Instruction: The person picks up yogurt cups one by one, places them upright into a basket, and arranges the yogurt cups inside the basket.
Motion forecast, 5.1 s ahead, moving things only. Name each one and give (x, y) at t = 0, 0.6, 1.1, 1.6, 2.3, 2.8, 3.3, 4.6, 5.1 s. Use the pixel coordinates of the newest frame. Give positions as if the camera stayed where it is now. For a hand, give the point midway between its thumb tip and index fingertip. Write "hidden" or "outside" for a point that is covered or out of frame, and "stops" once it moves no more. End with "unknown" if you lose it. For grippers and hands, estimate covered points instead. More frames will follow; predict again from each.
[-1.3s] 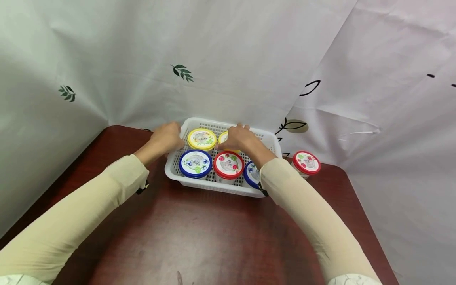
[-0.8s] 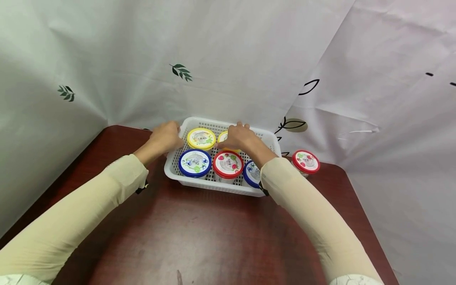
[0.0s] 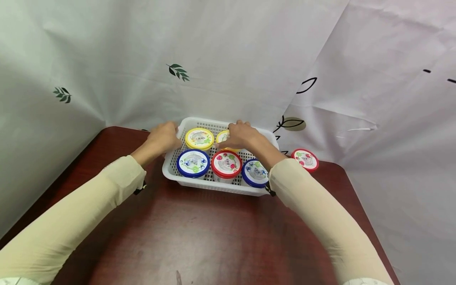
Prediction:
red-lidded yogurt cup: (304, 162) (304, 162) (304, 162) (304, 162) (304, 162) (302, 163) (302, 163) (297, 135) (281, 129)
right hand: (220, 138) (235, 140) (248, 139) (275, 134) (295, 152) (296, 156) (296, 154) (291, 126) (275, 122)

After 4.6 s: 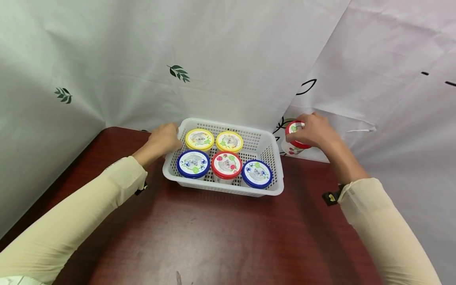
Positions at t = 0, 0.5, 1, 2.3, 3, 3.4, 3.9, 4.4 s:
red-lidded yogurt cup: (297, 136) (282, 130) (267, 136) (256, 147) stops
right hand: (291, 128) (275, 123) (257, 132) (247, 144) stops

